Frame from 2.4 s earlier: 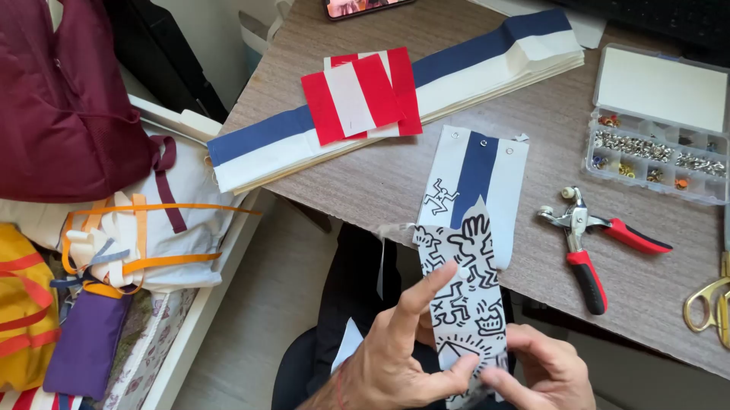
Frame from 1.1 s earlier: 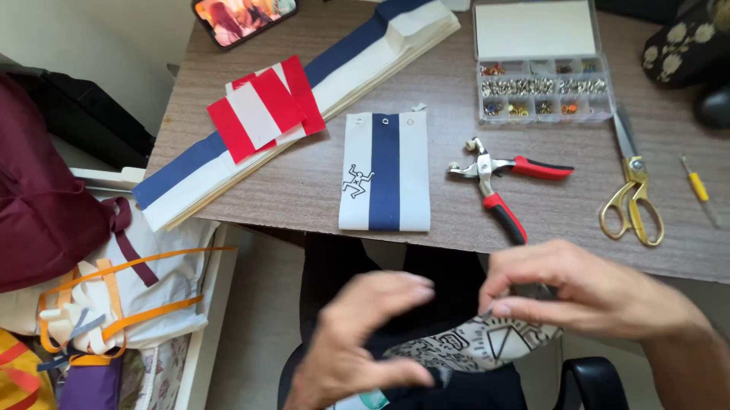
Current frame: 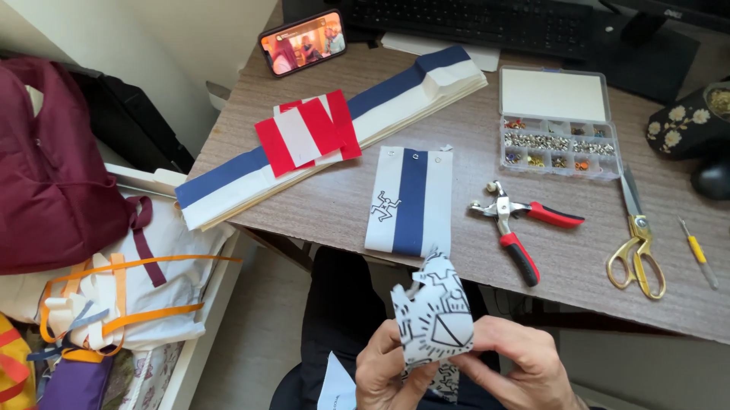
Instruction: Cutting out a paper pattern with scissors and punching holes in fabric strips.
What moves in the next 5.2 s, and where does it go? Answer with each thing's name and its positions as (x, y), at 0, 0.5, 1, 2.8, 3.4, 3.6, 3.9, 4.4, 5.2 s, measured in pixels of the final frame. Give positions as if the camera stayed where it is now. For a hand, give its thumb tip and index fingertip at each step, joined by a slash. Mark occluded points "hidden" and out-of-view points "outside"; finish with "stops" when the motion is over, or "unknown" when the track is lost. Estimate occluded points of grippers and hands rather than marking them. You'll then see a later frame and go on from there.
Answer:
black-and-white patterned fabric strip: (436, 321) (422, 314) (377, 306) (405, 308) (388, 290) (386, 290) (415, 306) (425, 317) (432, 314)
gold-handled scissors: (639, 231) (639, 231) (639, 231) hidden (489, 363) (447, 385) (451, 386) (456, 383) (453, 378)
left hand: (435, 350)/(438, 336) (422, 347)/(423, 334) (380, 333)/(384, 316) (423, 346)/(398, 286) (405, 351)/(388, 266) (411, 364)/(400, 267) (401, 378)/(427, 254) (417, 374)/(466, 291) (419, 368)/(472, 290)
right hand: (453, 360)/(455, 349) (537, 300)/(532, 288) (523, 258)/(537, 208) (687, 286)/(685, 268) (480, 400)/outside (447, 407)/outside outside outside outside

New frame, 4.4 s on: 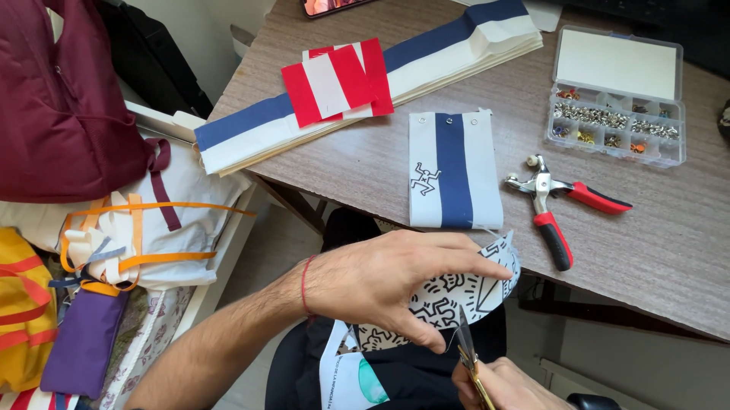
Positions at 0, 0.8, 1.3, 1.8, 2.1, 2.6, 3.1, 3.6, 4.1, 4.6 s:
black-and-white patterned fabric strip: (456, 296) (463, 294) (466, 291) (469, 282) (467, 283) (469, 285) (471, 284) (539, 245) (686, 207) (654, 212)
gold-handled scissors: (470, 364) (470, 359) (469, 357) (468, 354) (468, 355) (469, 358) (468, 355) (547, 321) (617, 299) (602, 304)
left hand: (441, 354)/(506, 274) (443, 347)/(511, 274) (448, 342)/(515, 275) (447, 334)/(513, 269) (449, 335)/(515, 270) (450, 337)/(519, 273) (450, 334)/(520, 270) (519, 288)/(620, 232) (679, 240)/(638, 230) (653, 245)/(617, 235)
right hand: (460, 405)/(476, 393) (451, 408)/(479, 397) (457, 403)/(477, 399) (456, 399)/(478, 398) (461, 403)/(476, 404) (461, 404)/(477, 405) (464, 407)/(478, 405) (549, 388)/(524, 372) (572, 359)/(570, 348) (570, 369)/(561, 359)

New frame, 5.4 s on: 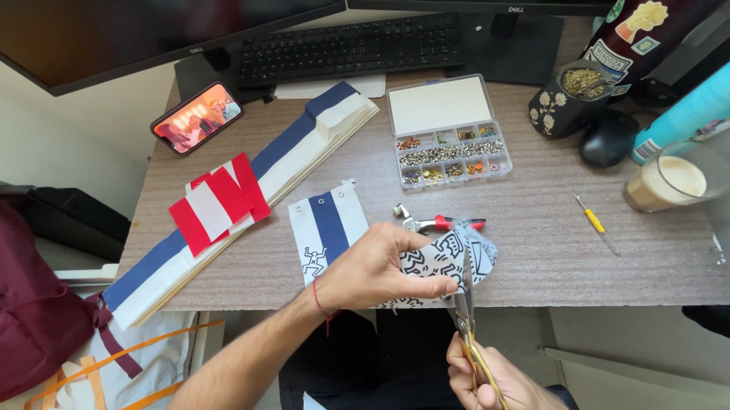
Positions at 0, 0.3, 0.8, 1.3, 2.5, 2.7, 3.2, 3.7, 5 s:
black-and-white patterned fabric strip: (445, 257) (448, 252) (446, 251) (441, 283) (433, 259) (430, 258) (426, 254) (417, 252) (424, 255)
gold-handled scissors: (465, 326) (464, 326) (464, 326) (461, 335) (466, 342) (466, 340) (461, 339) (457, 348) (454, 346)
left hand: (454, 286)/(441, 287) (458, 284)/(443, 287) (453, 284)/(437, 287) (429, 308)/(409, 304) (430, 286)/(420, 304) (430, 285)/(415, 311) (428, 284)/(410, 308) (410, 293)/(374, 308) (414, 301)/(382, 313)
right hand: (485, 393)/(470, 376) (479, 393)/(466, 375) (463, 388)/(466, 376) (472, 400)/(473, 382) (455, 382)/(466, 379) (459, 388)/(467, 380) (459, 395)/(465, 386) (451, 399)/(470, 393) (444, 398)/(464, 392)

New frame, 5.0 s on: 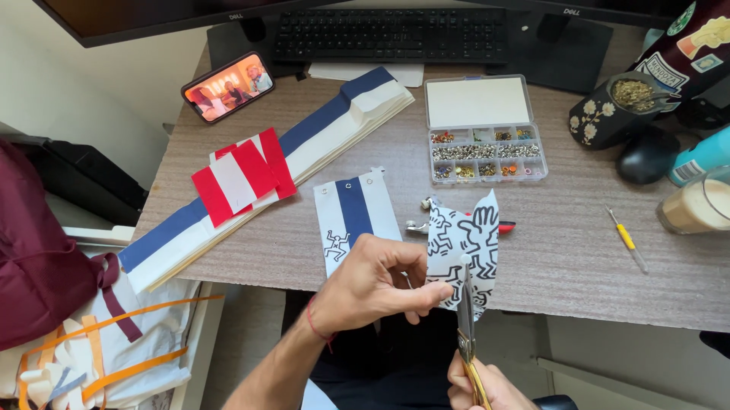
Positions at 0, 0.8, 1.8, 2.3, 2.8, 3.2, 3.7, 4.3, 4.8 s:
black-and-white patterned fabric strip: (465, 248) (466, 255) (473, 263) (469, 263) (480, 270) (478, 272) (501, 269) (527, 284) (544, 287)
gold-handled scissors: (467, 344) (467, 343) (474, 340) (471, 341) (473, 340) (471, 339) (481, 336) (492, 338) (498, 338)
left hand: (451, 293)/(415, 302) (453, 302)/(414, 307) (465, 310)/(432, 321) (456, 306)/(421, 316) (449, 301)/(421, 310) (433, 292)/(412, 298) (465, 293)/(449, 273) (488, 275)/(476, 279) (504, 281)/(491, 278)
right hand: (453, 394)/(472, 390) (456, 386)/(470, 389) (482, 396)/(471, 385) (479, 398)/(472, 386) (481, 399)/(476, 385) (479, 399)/(477, 386) (476, 396)/(479, 380) (477, 391)/(492, 381) (485, 395)/(494, 382)

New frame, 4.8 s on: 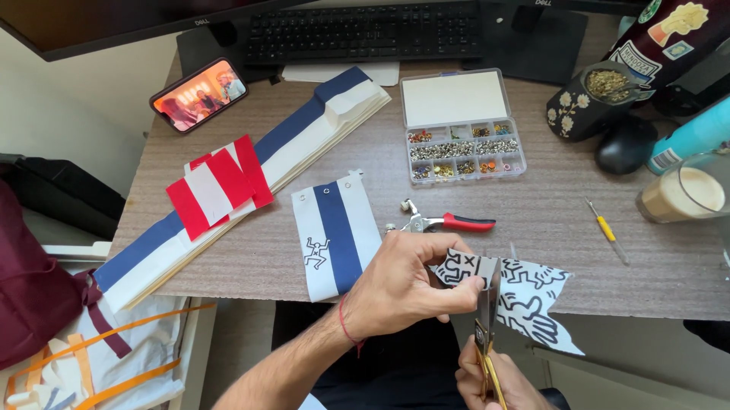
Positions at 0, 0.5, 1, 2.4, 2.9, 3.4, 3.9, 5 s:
black-and-white patterned fabric strip: (519, 289) (513, 294) (508, 293) (484, 299) (492, 294) (487, 253) (488, 249) (545, 210)
gold-handled scissors: (484, 337) (478, 337) (480, 335) (476, 336) (480, 335) (478, 332) (475, 329) (520, 266)
left hand: (479, 285)/(466, 283) (469, 283)/(458, 289) (467, 275)/(437, 274) (452, 283)/(454, 240) (471, 292)/(454, 251) (472, 270)/(455, 289) (469, 269)/(455, 289) (522, 196)/(513, 211)
right hand: (472, 397)/(482, 382) (474, 400)/(477, 383) (470, 400)/(476, 380) (482, 374)/(481, 380) (478, 396)/(478, 380) (483, 392)/(474, 379) (474, 390)/(472, 376) (526, 312)/(506, 316)

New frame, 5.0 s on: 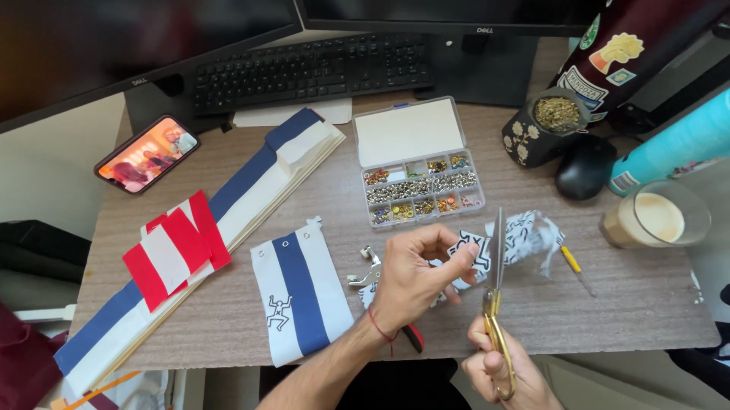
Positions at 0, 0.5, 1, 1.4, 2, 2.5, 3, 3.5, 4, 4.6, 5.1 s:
black-and-white patterned fabric strip: (516, 241) (465, 275) (465, 275) (465, 275) (465, 275) (465, 275) (479, 268) (473, 244) (397, 312) (378, 379) (504, 365)
gold-handled scissors: (493, 303) (540, 300) (553, 285) (550, 284) (552, 290) (555, 287) (562, 276) (578, 279) (596, 307) outside outside
small cut-out figure with an X: (471, 253) (319, 288) (318, 264) stops
left hand: (477, 249)/(469, 264) (319, 284)/(319, 287) (321, 267)/(309, 253) (322, 267)/(309, 255) (317, 285)/(324, 271) (328, 297)/(329, 276) (446, 292)/(444, 253) (426, 286)/(437, 258) (355, 329)/(388, 296) (313, 399)/(363, 403) outside
right hand: (498, 358)/(482, 354) (530, 348)/(515, 318) (542, 330)/(527, 302) (541, 332)/(526, 310) (544, 337)/(529, 314) (548, 337)/(531, 313) (561, 331)/(530, 301) (578, 337)/(537, 303) (602, 382)/(548, 330) outside outside

